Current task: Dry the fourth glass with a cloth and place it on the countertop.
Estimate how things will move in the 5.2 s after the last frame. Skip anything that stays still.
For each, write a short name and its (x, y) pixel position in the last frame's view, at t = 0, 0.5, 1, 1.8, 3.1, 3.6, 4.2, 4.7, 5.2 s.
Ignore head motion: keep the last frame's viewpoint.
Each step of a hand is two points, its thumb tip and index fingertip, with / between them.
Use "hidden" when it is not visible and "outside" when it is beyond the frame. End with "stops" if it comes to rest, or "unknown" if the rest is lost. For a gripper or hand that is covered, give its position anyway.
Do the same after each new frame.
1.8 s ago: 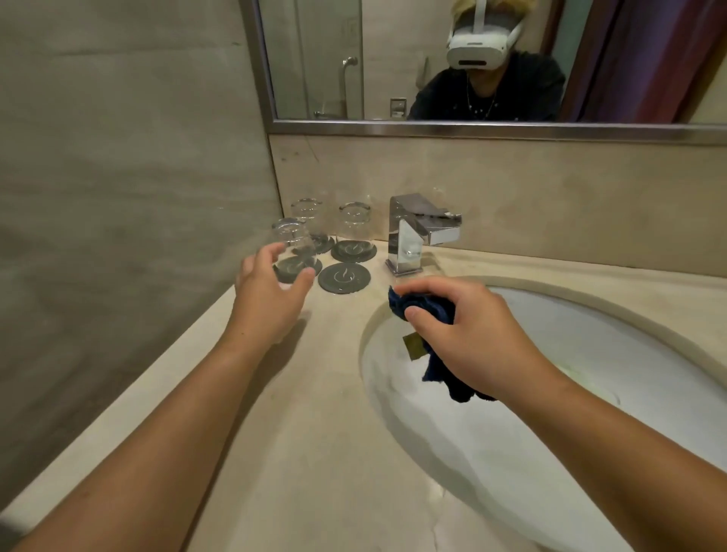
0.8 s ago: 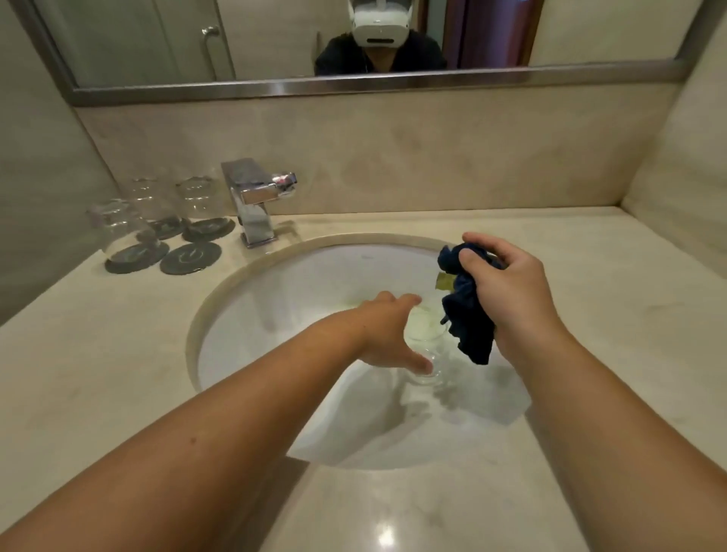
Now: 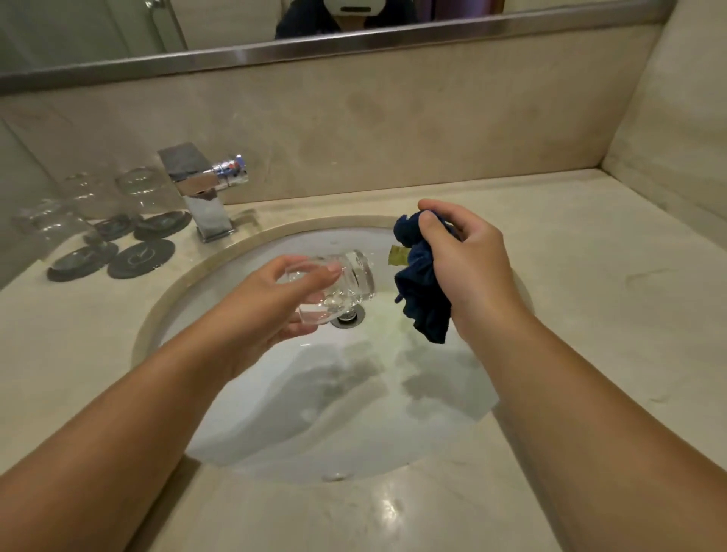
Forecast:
clear drinking glass: (332, 288) (321, 260) (325, 263) (316, 249) (316, 229) (313, 216) (306, 223) (316, 216) (327, 209)
dark blue cloth with yellow tag: (423, 279) (384, 290) (382, 280) (380, 274) (366, 280) (356, 270) (353, 275) (365, 275) (378, 279)
left hand: (343, 268)/(332, 264) (319, 245)/(315, 240) (349, 274)/(332, 248) (357, 285)/(318, 223) (305, 219)/(323, 233) (315, 228)/(299, 203) (317, 230)/(323, 213) (307, 223)/(302, 199) (303, 207)/(307, 198)
right hand: (425, 214)/(418, 201) (375, 226)/(354, 211) (372, 225)/(351, 211) (376, 220)/(357, 201) (366, 220)/(348, 183) (355, 229)/(336, 179) (353, 235)/(336, 187) (370, 222)/(358, 176) (385, 214)/(368, 179)

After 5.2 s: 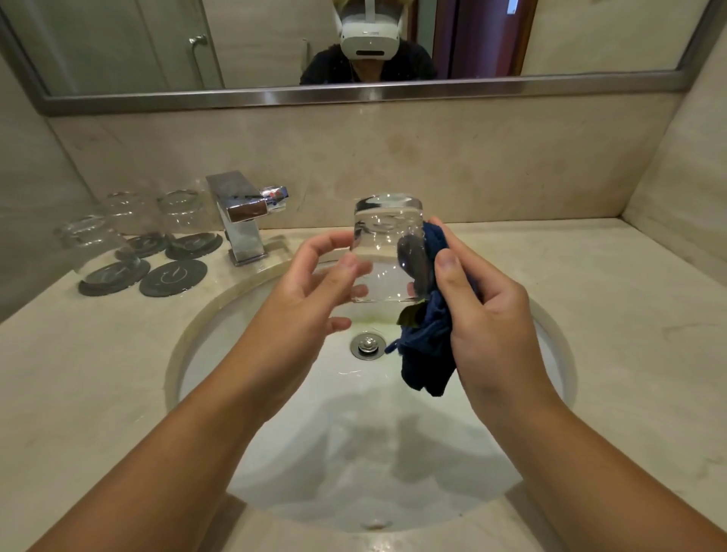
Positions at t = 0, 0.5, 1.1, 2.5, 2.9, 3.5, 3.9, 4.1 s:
clear drinking glass: (389, 248) (391, 248) (385, 254) (385, 254) (378, 258) (375, 261) (382, 255) (375, 265)
left hand: (367, 245)/(364, 234) (385, 259)/(378, 239) (363, 274)/(362, 254) (384, 264)/(363, 247) (388, 281)/(370, 250) (387, 281)/(389, 249) (366, 273)/(365, 245) (372, 273)/(365, 248)
right hand: (440, 256)/(425, 221) (440, 255)/(415, 236) (434, 258)/(405, 238) (437, 256)/(414, 236) (430, 261)/(414, 219) (424, 267)/(414, 222) (434, 261)/(419, 228) (426, 266)/(414, 223)

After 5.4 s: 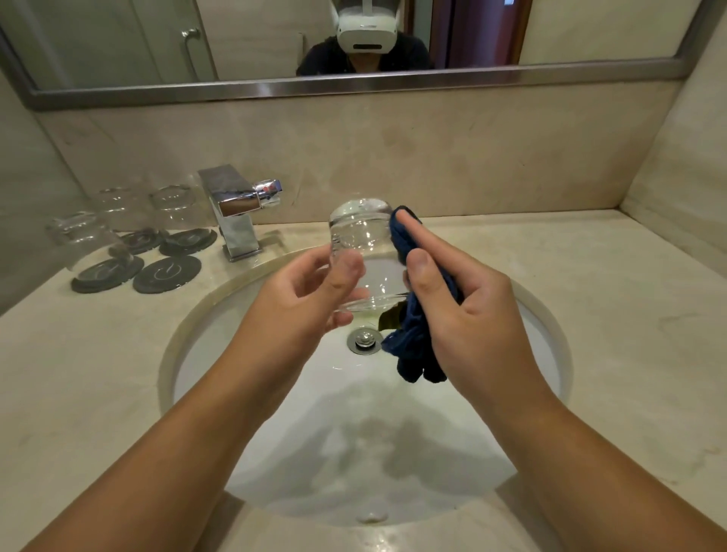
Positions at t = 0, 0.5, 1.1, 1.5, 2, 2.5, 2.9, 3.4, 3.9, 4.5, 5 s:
clear drinking glass: (368, 254) (378, 248) (383, 248) (369, 260) (377, 256) (380, 256) (376, 261) (368, 265) (367, 258) stops
dark blue cloth with yellow tag: (413, 310) (424, 311) (425, 316) (417, 314) (422, 312) (426, 318) (425, 321) (418, 317) stops
left hand: (361, 248)/(360, 250) (350, 254)/(357, 240) (354, 247)/(358, 242) (353, 263)/(367, 260) (351, 262)/(369, 261) (372, 263)/(369, 252) (375, 273)/(381, 254) (387, 275)/(369, 255) (385, 264)/(370, 249) (359, 274)/(377, 259) (356, 259)/(356, 245)
right hand: (420, 255)/(402, 211) (429, 248)/(413, 219) (429, 246)/(410, 227) (419, 253)/(403, 217) (429, 251)/(409, 218) (429, 252)/(411, 228) (421, 250)/(399, 230) (417, 255)/(402, 220) (418, 256)/(402, 218) (418, 256)/(403, 218) (418, 250)/(397, 231)

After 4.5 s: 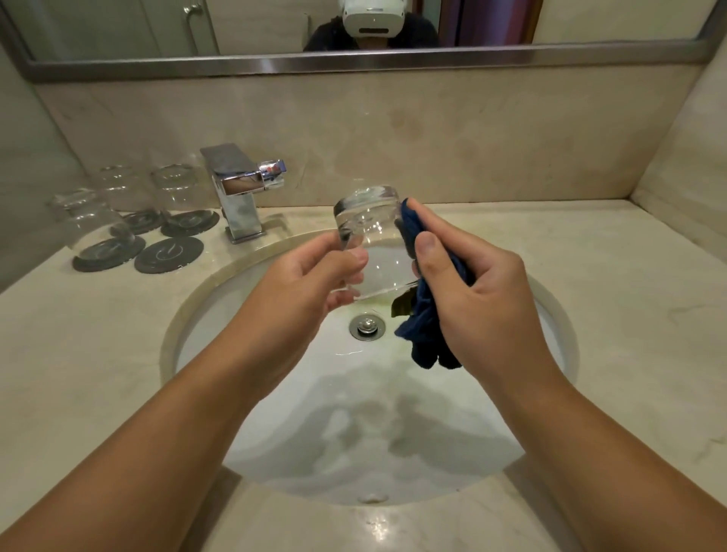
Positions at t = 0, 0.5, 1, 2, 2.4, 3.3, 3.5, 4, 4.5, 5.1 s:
clear drinking glass: (376, 241) (373, 239) (369, 243) (375, 231) (379, 230) (371, 229) (373, 222) (362, 250) (375, 242) (382, 232)
dark blue cloth with yellow tag: (426, 296) (425, 300) (425, 301) (396, 320) (398, 335) (391, 338) (406, 338) (400, 351) (407, 335) (399, 337)
left hand: (365, 254)/(384, 240) (363, 239)/(362, 226) (364, 238)/(362, 224) (394, 256)/(363, 216) (403, 268)/(366, 218) (396, 255)/(364, 223) (387, 272)/(371, 230) (386, 258)/(374, 228) (362, 262)/(355, 216) (398, 259)/(383, 236)
right hand: (427, 237)/(412, 197) (426, 232)/(405, 212) (423, 233)/(403, 209) (375, 322)/(343, 228) (372, 318)/(347, 233) (358, 325)/(342, 242) (379, 322)/(349, 267) (369, 318)/(348, 285) (370, 306)/(351, 272) (369, 315)/(349, 242)

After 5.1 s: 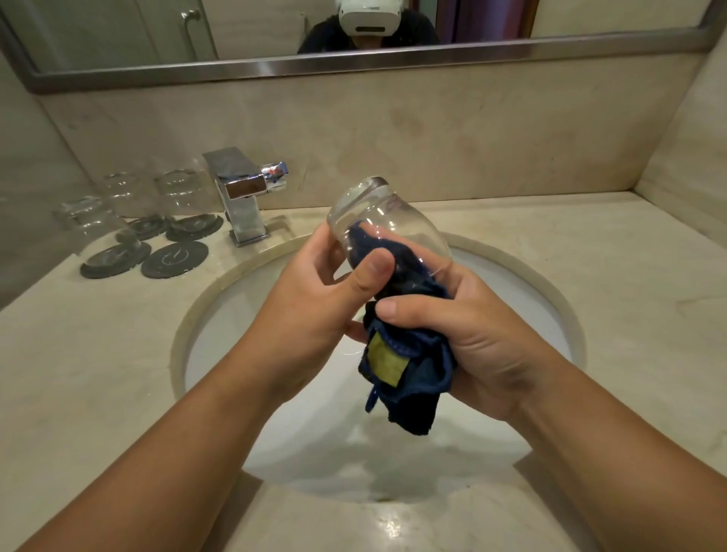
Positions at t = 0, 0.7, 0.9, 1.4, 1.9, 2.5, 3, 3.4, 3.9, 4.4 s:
dark blue cloth with yellow tag: (406, 335) (405, 345) (408, 337) (407, 327) (422, 321) (424, 330) (408, 335) (425, 324) (414, 338) (422, 322)
left hand: (403, 258)/(386, 234) (403, 255)/(357, 212) (390, 261)/(354, 207) (388, 250)/(354, 190) (394, 249)/(361, 195) (373, 265)/(380, 220) (394, 243)/(371, 207) (369, 245)/(387, 218) (389, 237)/(384, 229) (381, 234)/(372, 199)
right hand: (375, 313)/(353, 242) (360, 316)/(342, 259) (373, 300)/(347, 251) (380, 285)/(360, 243) (403, 263)/(366, 227) (398, 273)/(354, 238) (374, 299)/(354, 250) (392, 277)/(359, 242) (369, 308)/(348, 249) (385, 289)/(364, 242)

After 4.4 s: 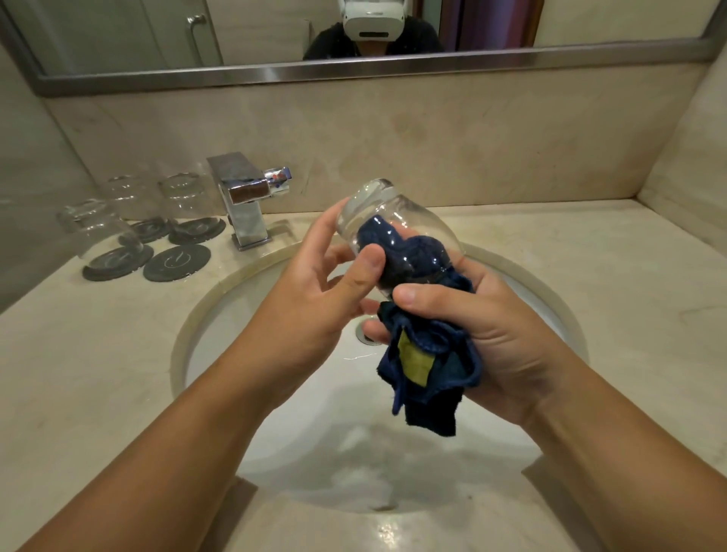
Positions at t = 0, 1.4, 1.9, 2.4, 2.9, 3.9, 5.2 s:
clear drinking glass: (398, 234) (390, 241) (387, 243) (378, 259) (380, 261) (380, 243) (379, 250)
dark blue cloth with yellow tag: (425, 331) (430, 326) (432, 336) (420, 352) (413, 353) (421, 335) (426, 336)
left hand: (384, 243)/(375, 206) (398, 274)/(360, 207) (402, 292)/(364, 210) (385, 267)/(410, 268) (400, 257)/(382, 246) (366, 249)/(381, 236) (391, 268)/(377, 240)
right hand: (389, 298)/(368, 250) (390, 297)/(373, 254) (398, 300)/(371, 264) (375, 316)/(353, 275) (363, 322)/(349, 280) (379, 296)/(365, 259) (390, 288)/(364, 262)

